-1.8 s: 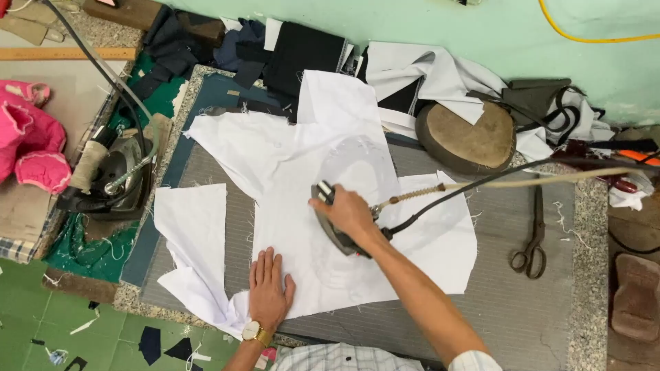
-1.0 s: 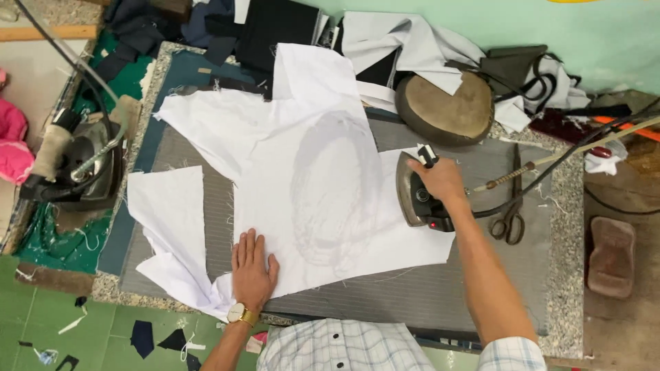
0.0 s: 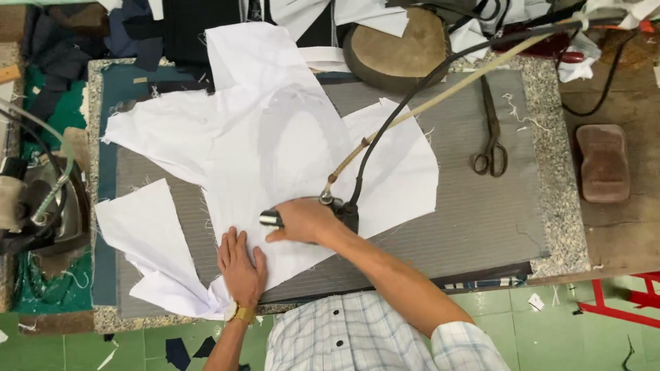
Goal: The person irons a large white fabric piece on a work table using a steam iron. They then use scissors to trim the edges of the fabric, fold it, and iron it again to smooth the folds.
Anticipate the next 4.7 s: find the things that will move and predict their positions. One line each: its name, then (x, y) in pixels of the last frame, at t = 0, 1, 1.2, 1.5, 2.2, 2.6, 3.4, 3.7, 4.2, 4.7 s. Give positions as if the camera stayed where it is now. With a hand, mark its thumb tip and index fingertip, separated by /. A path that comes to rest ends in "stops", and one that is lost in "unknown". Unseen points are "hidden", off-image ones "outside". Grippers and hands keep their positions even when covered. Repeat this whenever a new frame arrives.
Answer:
steam iron with black handle and beige hose: (312, 220) (437, 193) (390, 215) (314, 223) (415, 151) (431, 185) (280, 193) (326, 150) (433, 154) (355, 215)
right hand: (264, 246)/(283, 232) (411, 181)/(430, 182) (357, 226)/(362, 201) (272, 247)/(288, 221) (393, 124)/(413, 124) (404, 165)/(428, 172) (237, 192)/(261, 178) (296, 138)/(315, 131) (413, 127)/(440, 135) (319, 222)/(323, 201)

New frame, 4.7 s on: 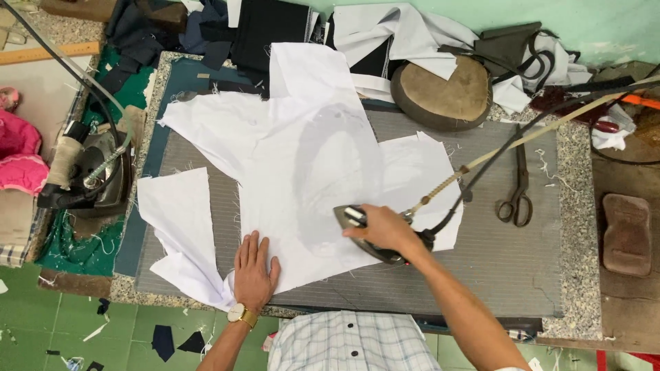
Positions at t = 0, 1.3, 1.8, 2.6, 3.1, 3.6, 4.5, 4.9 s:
steam iron with black handle and beige hose: (379, 235) (464, 213) (351, 248) (426, 180) (443, 221) (325, 238) (466, 202) (422, 245)
right hand: (345, 235)/(351, 216) (443, 185)/(475, 196) (315, 267)/(322, 244) (405, 155)/(423, 158) (417, 207)/(433, 211) (282, 247)/(302, 229) (449, 173)/(471, 188) (396, 242)/(402, 234)

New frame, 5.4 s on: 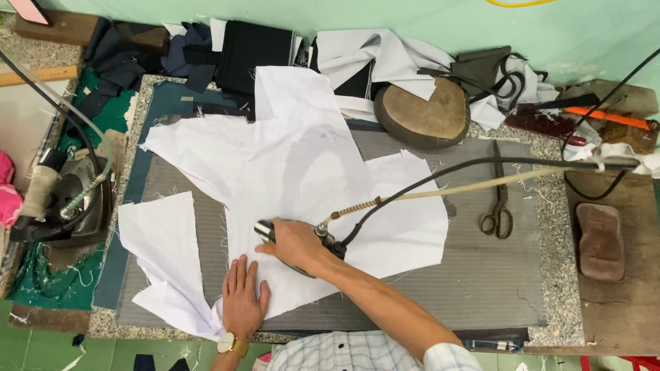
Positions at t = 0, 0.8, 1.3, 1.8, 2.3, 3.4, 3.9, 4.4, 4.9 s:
steam iron with black handle and beige hose: (299, 247) (441, 204) (388, 266) (322, 247) (418, 191) (305, 240) (308, 191) (377, 260) (450, 222)
right hand: (256, 249)/(273, 234) (423, 173)/(453, 187) (358, 271)/(366, 257) (278, 248)/(298, 232) (399, 163)/(416, 166) (266, 242)/(279, 227) (274, 173)/(295, 177) (346, 254)/(361, 240) (431, 193)/(458, 207)

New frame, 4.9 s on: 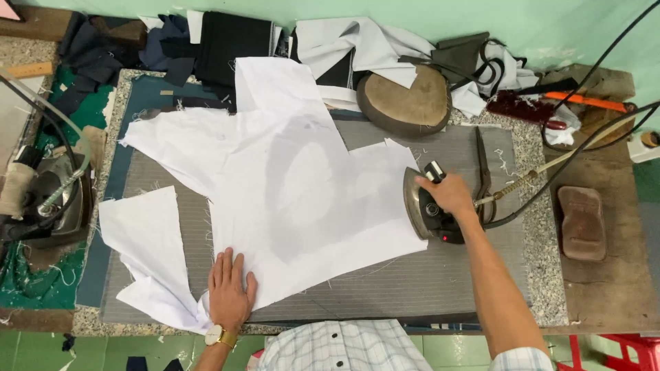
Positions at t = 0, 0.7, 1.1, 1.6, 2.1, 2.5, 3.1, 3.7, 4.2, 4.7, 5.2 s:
steam iron with black handle and beige hose: (434, 207) (323, 206) (395, 168) (403, 202) (283, 233) (307, 168) (421, 199) (306, 261) (324, 236) (362, 233) (419, 188)
left hand: (250, 274)/(240, 255) (251, 275)/(240, 256) (251, 274)/(241, 256) (250, 274)/(241, 255) (250, 273)/(241, 254) (251, 274)/(241, 255) (249, 273)/(241, 256) (225, 280)/(222, 262) (280, 285)/(275, 282) (373, 271)/(356, 275) (230, 271)/(216, 254)
right hand: (415, 179)/(441, 192) (290, 199)/(308, 191) (374, 141)/(392, 143) (382, 182)/(402, 189) (240, 239)/(259, 223) (275, 154)/(294, 150) (406, 169)/(425, 181) (263, 279)/(278, 263) (283, 226)/(304, 220) (333, 221)/(353, 213) (406, 158)/(421, 172)

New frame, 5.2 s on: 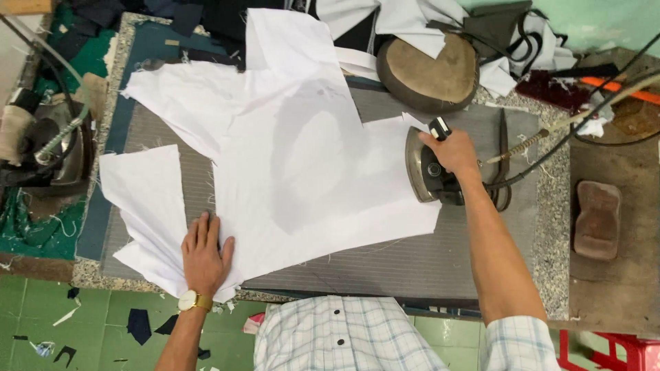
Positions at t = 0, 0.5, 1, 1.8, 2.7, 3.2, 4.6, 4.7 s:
steam iron with black handle and beige hose: (434, 168) (315, 220) (270, 144) (453, 187) (287, 203) (385, 156) (288, 181) (300, 157)
right hand: (424, 135)/(439, 151) (274, 228)/(292, 214) (235, 132)/(257, 128) (439, 155)/(466, 168) (238, 206)/(263, 198) (360, 131)/(376, 129) (248, 172)/(268, 161) (267, 146)/(283, 138)

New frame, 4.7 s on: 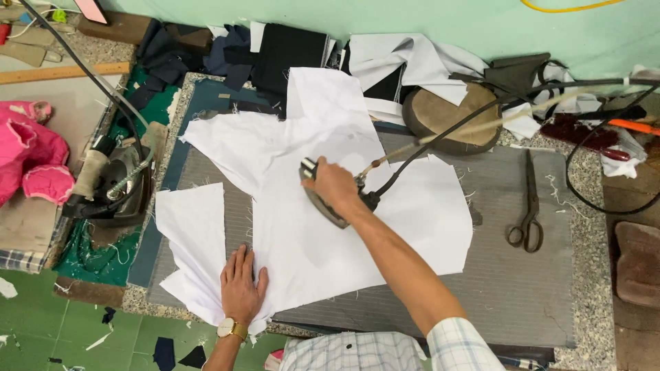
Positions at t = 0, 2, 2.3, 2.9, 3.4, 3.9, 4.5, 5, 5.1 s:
steam iron with black handle and beige hose: (333, 195) hidden (655, 267) stops
large white fabric piece: (322, 202) (320, 201) (321, 202) (339, 232) (351, 239) stops
left hand: (264, 269)/(251, 252) (266, 280)/(240, 276) (262, 277)/(242, 279) (280, 324)/(271, 314) (299, 332)/(290, 320) (373, 285)/(368, 264) (377, 308)/(364, 285) (335, 286)/(314, 268) (332, 289)/(309, 270)

